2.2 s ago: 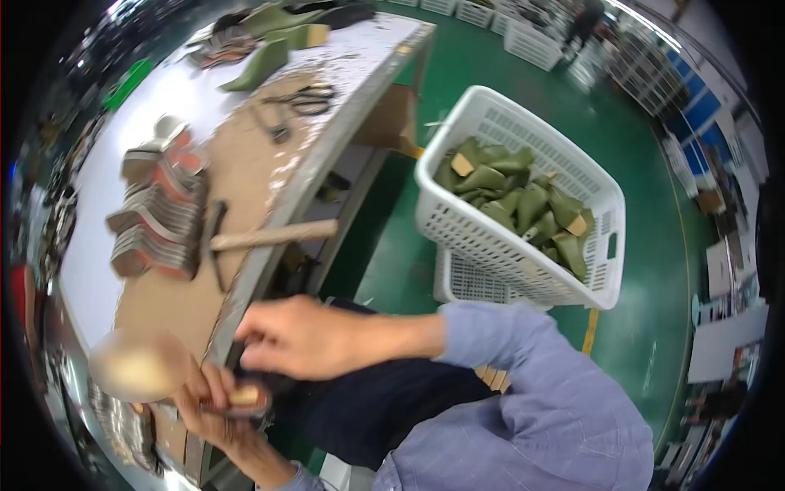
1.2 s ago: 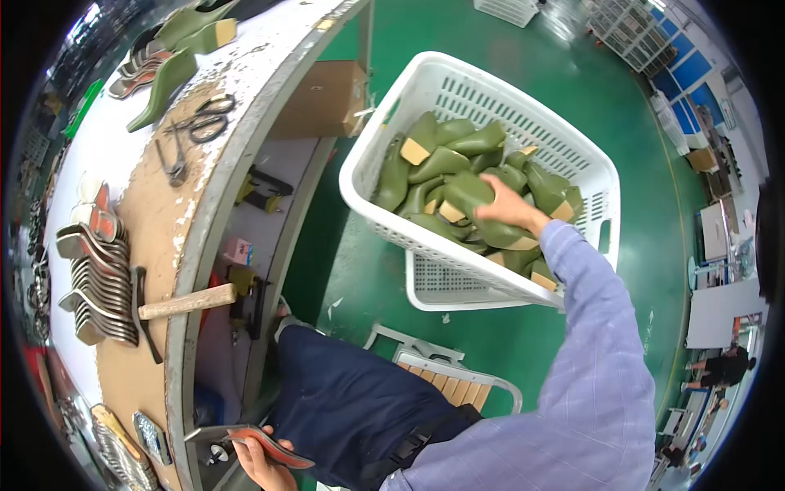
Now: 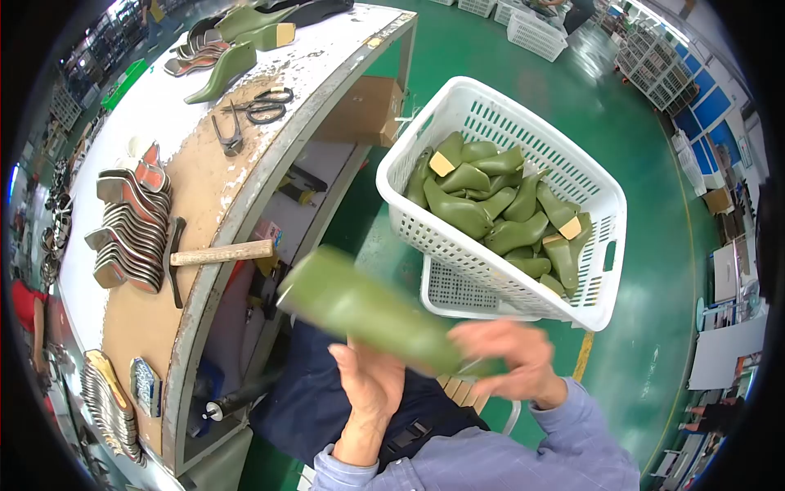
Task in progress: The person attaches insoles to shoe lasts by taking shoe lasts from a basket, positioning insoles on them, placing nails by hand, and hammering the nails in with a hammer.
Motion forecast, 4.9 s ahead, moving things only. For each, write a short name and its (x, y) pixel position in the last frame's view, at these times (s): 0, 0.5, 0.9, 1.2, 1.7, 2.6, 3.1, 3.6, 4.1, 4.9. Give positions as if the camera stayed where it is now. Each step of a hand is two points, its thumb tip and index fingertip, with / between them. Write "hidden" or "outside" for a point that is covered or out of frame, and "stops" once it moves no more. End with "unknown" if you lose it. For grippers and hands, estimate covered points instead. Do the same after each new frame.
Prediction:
wooden-handled hammer: (206, 255) (206, 255) (206, 255) (206, 255) (206, 255) (189, 255) (190, 298) (185, 396) (189, 359) (187, 404)
white plastic basket of lasts: (503, 206) (500, 219) (394, 316) stops
green shoe last 1: (368, 313) (285, 438) (265, 445) (153, 460) (179, 449) stops
red and yellow insole 1: hidden hidden (315, 430) (160, 465) (192, 452) (180, 450) stops
left hand: (325, 341)/(364, 299) (249, 431)/(274, 398) (250, 433)/(286, 397) outside/(113, 465) (143, 386)/(139, 380) (180, 428)/(179, 424) (183, 424)/(183, 419) (184, 427)/(181, 426) (203, 445)/(177, 425) (203, 443)/(178, 427)
right hand: (471, 399)/(471, 353) (471, 271)/(470, 257) (365, 438)/(344, 368) (209, 430)/(161, 416) (209, 425)/(179, 423) (211, 286)/(185, 269) (226, 348)/(199, 321) (229, 417)/(183, 418) (228, 396)/(192, 376) (227, 422)/(188, 412)

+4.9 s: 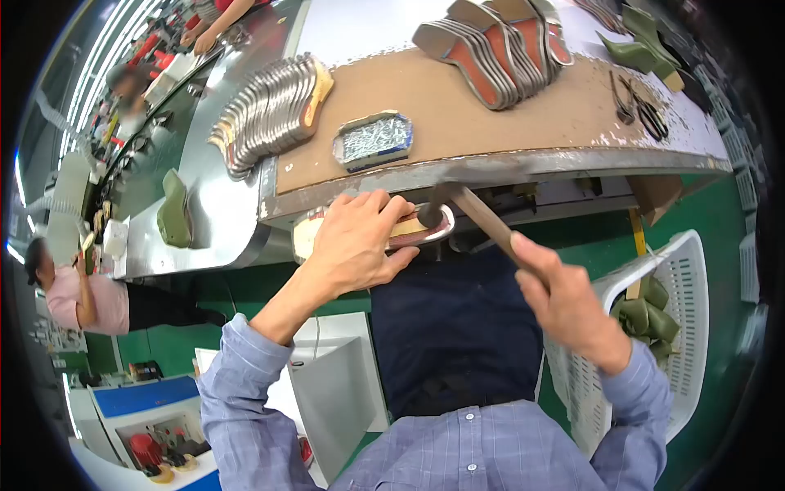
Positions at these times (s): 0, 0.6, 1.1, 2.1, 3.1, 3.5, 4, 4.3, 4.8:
wooden-handled hammer: (485, 218) (566, 154) (600, 132) (594, 123) stops
green shoe last 1: (374, 233) (372, 233) (167, 223) hidden (159, 216) stops
green shoe last 2: hidden hidden hidden hidden (564, 260) (389, 231) (369, 241) stops
red and yellow insole 2: hidden hidden hidden hidden (593, 215) (382, 206) (366, 220) (373, 217) (376, 215)
left hand: (408, 250)/(405, 211) (409, 252)/(417, 200) (183, 240)/(171, 241) (208, 147)/(200, 137) (553, 246)/(578, 245) (288, 210)/(293, 182) (370, 144)/(363, 132) (369, 134)/(368, 128) (375, 148)/(372, 150)
right hand: (528, 280)/(522, 236) (584, 218)/(588, 183) (610, 171)/(612, 148) (696, 299)/(702, 301) (603, 349)/(603, 279) (449, 237)/(450, 199) (428, 247)/(413, 209) stops

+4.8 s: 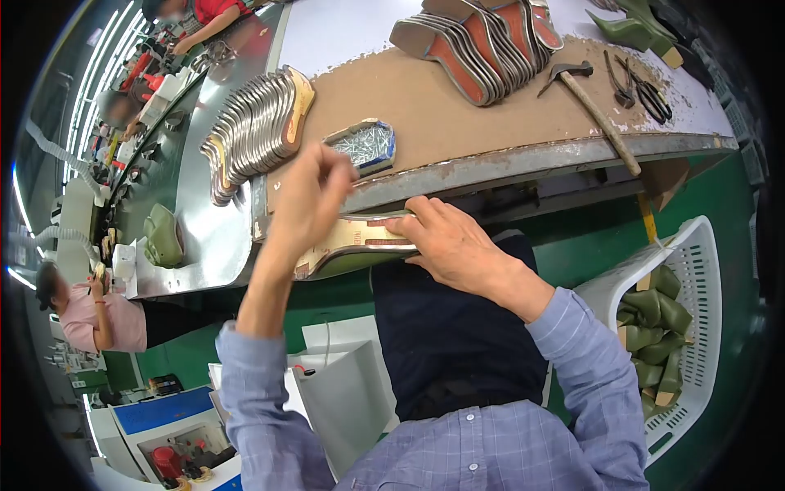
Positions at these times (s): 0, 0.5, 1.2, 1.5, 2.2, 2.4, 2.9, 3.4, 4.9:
wooden-handled hammer: (591, 110) (582, 96) (483, 206) (538, 201) (507, 214) (642, 143) (464, 225) (568, 163) (602, 130)
green shoe last 2: (358, 259) (365, 245) (361, 247) (365, 241) (367, 243) (361, 244) (360, 245) (357, 250) hidden
red and yellow insole 2: (358, 234) (364, 237) (360, 242) (364, 235) (367, 236) (360, 239) (356, 242) (347, 247) hidden
left hand: (349, 166)/(347, 167) (401, 222)/(403, 219) (403, 231)/(408, 220) (397, 258)/(386, 212) (407, 254)/(389, 217) (407, 256)/(388, 219) (408, 254)/(385, 217) (399, 262)/(376, 219) (431, 64)/(427, 66)
right hand: (415, 256)/(397, 225) (609, 134)/(603, 109) (533, 282)/(523, 236) (557, 274)/(556, 230) (549, 284)/(546, 242) (602, 282)/(649, 221) (499, 281)/(494, 246) (580, 203)/(575, 174) (639, 204)/(643, 196)

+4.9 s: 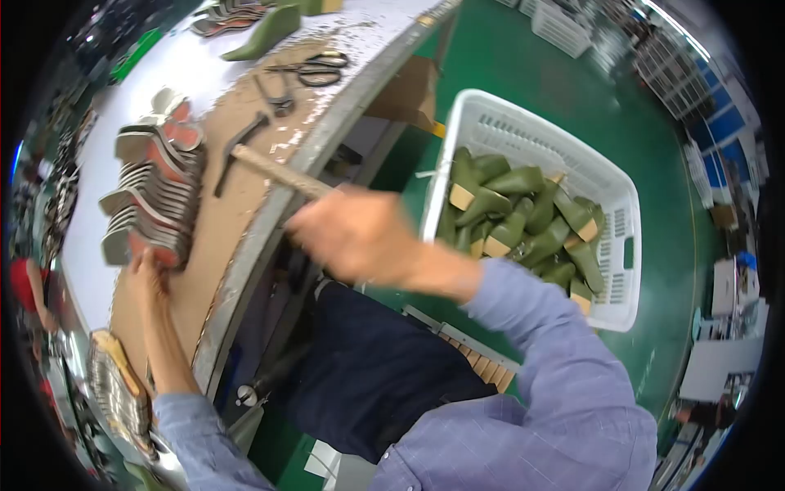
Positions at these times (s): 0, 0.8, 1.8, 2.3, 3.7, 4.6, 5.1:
wooden-handled hammer: (270, 168) (270, 168) (270, 168) (270, 168) (270, 168) (270, 168) (251, 171)
green shoe last 3: hidden hidden (488, 168) (349, 397) (224, 443) (217, 442) (218, 439)
red and yellow insole 3: (141, 245) (206, 332) (291, 365) hidden (213, 440) stops
left hand: (148, 247)/(149, 248) (205, 339)/(203, 319) (297, 371)/(289, 352) (303, 385)/(370, 343) (157, 372)/(155, 369) (215, 415)/(213, 410) (217, 414)/(216, 408)
right hand: (310, 233)/(306, 223) (466, 210)/(465, 177) (507, 148)/(515, 135) (289, 339)/(266, 313) (254, 409)/(219, 412) (228, 246)/(216, 213) (277, 218)/(263, 182)

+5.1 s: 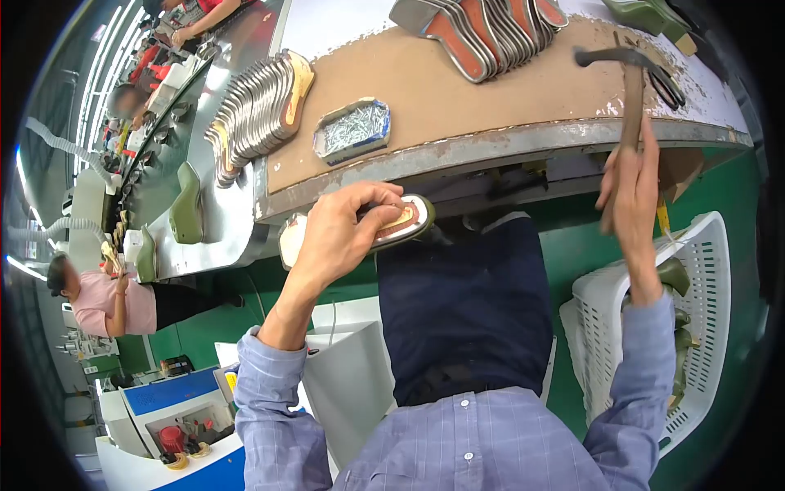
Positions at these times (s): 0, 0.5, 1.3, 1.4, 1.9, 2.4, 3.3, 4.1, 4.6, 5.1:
wooden-handled hammer: (632, 104) (473, 187) (523, 209) (524, 205) (451, 212) (463, 159) (589, 105) (597, 122) stops
green shoe last 3: (358, 231) (347, 236) (407, 222) (401, 224) (345, 236) (345, 237) (153, 246) (172, 216) stops
red and yellow insole 3: (356, 226) (350, 228) (375, 224) (374, 224) (351, 228) (351, 229) hidden hidden hidden hidden
left hand: (393, 211)/(395, 206) (397, 216)/(399, 209) (390, 251)/(384, 204) (392, 251)/(384, 205) (389, 249)/(375, 208) (391, 256)/(377, 215) (178, 252)/(167, 247) (178, 225)/(168, 241) (213, 154)/(220, 156) (192, 120)/(176, 113)
right hand: (627, 152)/(631, 120) (519, 274)/(508, 221) (533, 269)/(540, 227) (535, 271)/(546, 223) (514, 268)/(497, 220) (512, 239)/(501, 182) (609, 137)/(607, 112) (716, 227)/(724, 206) (712, 340)/(723, 333) (653, 328)/(668, 321)

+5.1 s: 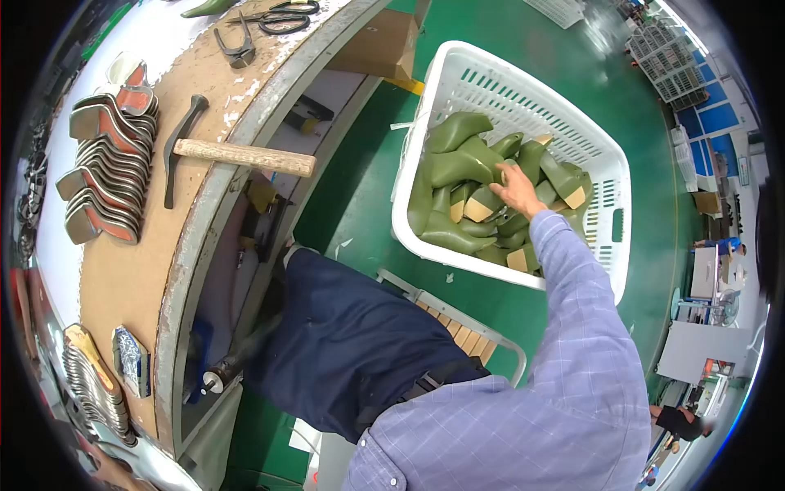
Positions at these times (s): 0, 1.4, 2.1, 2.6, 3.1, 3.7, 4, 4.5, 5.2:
wooden-handled hammer: (227, 153) (227, 153) (227, 153) (227, 153) (204, 145) (121, 405) (167, 347) (194, 327) (90, 319)
green shoe last 4: hidden (167, 434) (197, 441) (198, 439) (184, 430) (184, 436) (179, 434) (184, 423) (185, 436)
red and yellow insole 4: hidden (142, 404) (179, 433) (181, 431) (181, 429) (180, 435) (176, 432) (180, 421) (181, 433)
right hand: (491, 184)/(499, 163) (237, 433)/(185, 383) (214, 407)/(174, 412) (213, 399)/(175, 406) (255, 161)/(217, 148) (196, 441)/(142, 445) (228, 384)/(177, 354) (259, 362)/(214, 329) (175, 387)/(119, 363)

